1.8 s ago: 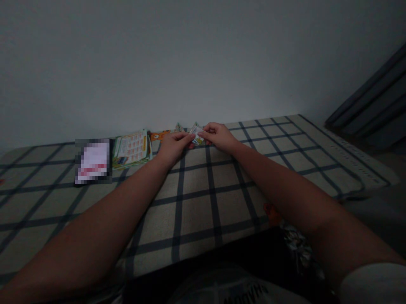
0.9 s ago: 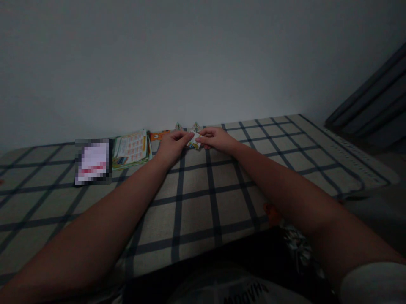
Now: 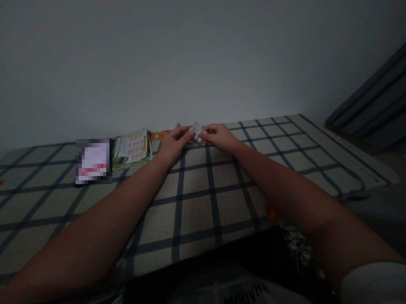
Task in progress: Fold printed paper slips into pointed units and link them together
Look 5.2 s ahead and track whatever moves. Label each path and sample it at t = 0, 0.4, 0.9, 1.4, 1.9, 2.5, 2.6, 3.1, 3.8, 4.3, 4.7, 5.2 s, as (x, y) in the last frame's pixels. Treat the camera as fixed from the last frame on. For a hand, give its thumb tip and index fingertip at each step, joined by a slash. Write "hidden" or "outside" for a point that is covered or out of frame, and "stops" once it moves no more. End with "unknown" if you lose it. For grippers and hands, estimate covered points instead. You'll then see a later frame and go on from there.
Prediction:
folded printed paper slip: (196, 133) (195, 133) (197, 132) (197, 132) (199, 135) (199, 135) (198, 136) (200, 139) (201, 141) (201, 139) (197, 141) (196, 139)
left hand: (196, 131)/(194, 131) (195, 132)/(191, 140) (199, 138)/(196, 140) (199, 141)/(197, 142) (199, 142)/(196, 143) (196, 138)/(193, 144) (194, 136)/(195, 138) (197, 137)/(196, 141) (197, 139)/(193, 146) (199, 137)/(194, 146) (193, 136)/(189, 144) (193, 132)/(190, 144)

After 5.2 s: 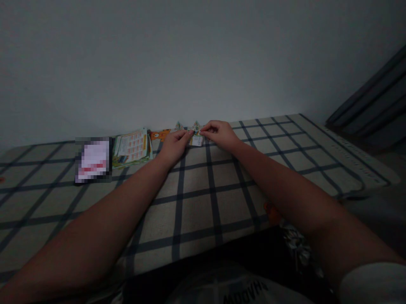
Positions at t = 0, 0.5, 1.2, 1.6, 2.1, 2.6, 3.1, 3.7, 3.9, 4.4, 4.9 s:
left hand: (194, 131)/(190, 143) (194, 132)/(189, 144) (193, 133)/(189, 144) (191, 131)/(187, 143) (192, 132)/(188, 144) (196, 134)/(196, 144) (199, 135)/(198, 140) (199, 137)/(198, 141) (200, 138)/(199, 141) (201, 139)/(195, 148) (197, 134)/(192, 145)

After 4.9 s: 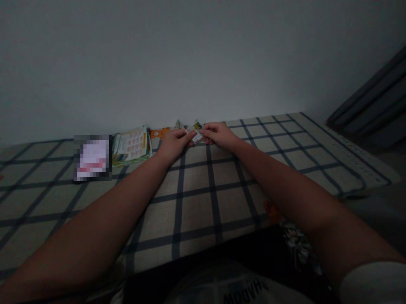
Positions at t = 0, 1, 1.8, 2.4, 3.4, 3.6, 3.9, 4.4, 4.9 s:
left hand: (197, 132)/(191, 144) (196, 128)/(195, 131) (196, 134)/(194, 129) (199, 135)/(198, 129) (196, 133)/(197, 133) (196, 131)/(196, 131) (198, 133)/(194, 122) (198, 134)/(197, 133) (197, 134)/(193, 134)
right hand: (198, 131)/(200, 135) (199, 132)/(199, 135) (197, 141)/(193, 134) (198, 128)/(198, 133) (198, 127)/(200, 133) (198, 125)/(197, 124) (200, 126)/(197, 119) (197, 133)/(194, 119) (199, 127)/(202, 131)

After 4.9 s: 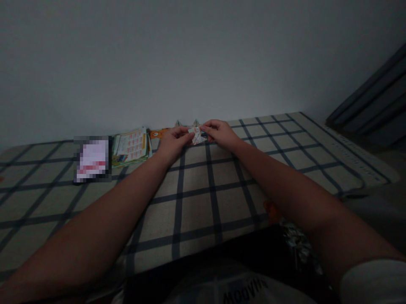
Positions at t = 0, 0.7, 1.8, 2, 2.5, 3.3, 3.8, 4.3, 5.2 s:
right hand: (198, 128)/(202, 131) (200, 127)/(203, 129) (198, 128)/(202, 132) (197, 133)/(200, 135) (200, 134)/(202, 136) (198, 137)/(204, 140) (196, 138)/(203, 143) (197, 139)/(204, 144) (196, 136)/(200, 134)

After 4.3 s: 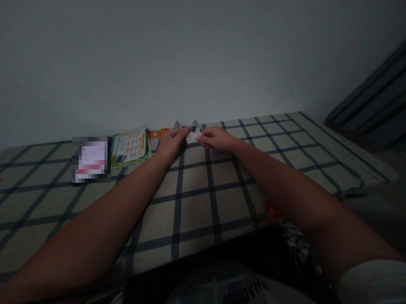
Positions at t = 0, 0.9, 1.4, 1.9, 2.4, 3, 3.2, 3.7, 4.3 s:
left hand: (192, 128)/(190, 138) (196, 133)/(193, 139) (197, 133)/(194, 137) (191, 126)/(189, 135) (193, 130)/(192, 137) (195, 132)/(194, 136) (193, 133)/(193, 129) (188, 128)/(188, 122) (191, 132)/(188, 123)
right hand: (196, 139)/(203, 144) (195, 136)/(200, 135) (197, 137)/(205, 138) (196, 137)/(200, 140) (196, 132)/(201, 135) (197, 130)/(197, 128) (198, 132)/(195, 129) (200, 136)/(194, 133) (195, 142)/(192, 137)

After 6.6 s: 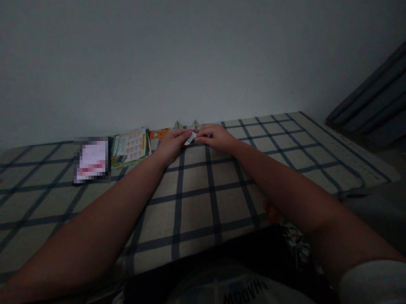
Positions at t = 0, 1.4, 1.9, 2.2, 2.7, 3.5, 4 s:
folded printed paper slip: (191, 138) (194, 136) (196, 138) (199, 139) (199, 138) (195, 136) (195, 137)
left hand: (195, 132)/(195, 132) (196, 133)/(196, 133) (197, 133)/(197, 135) (199, 138)/(198, 141) (198, 137)/(198, 139) (193, 134)/(194, 135) (194, 134)/(195, 134)
right hand: (195, 140)/(195, 142) (197, 133)/(200, 137) (198, 133)/(203, 138) (196, 129)/(204, 136) (197, 126)/(204, 134) (197, 132)/(199, 132) (198, 131)/(201, 133)

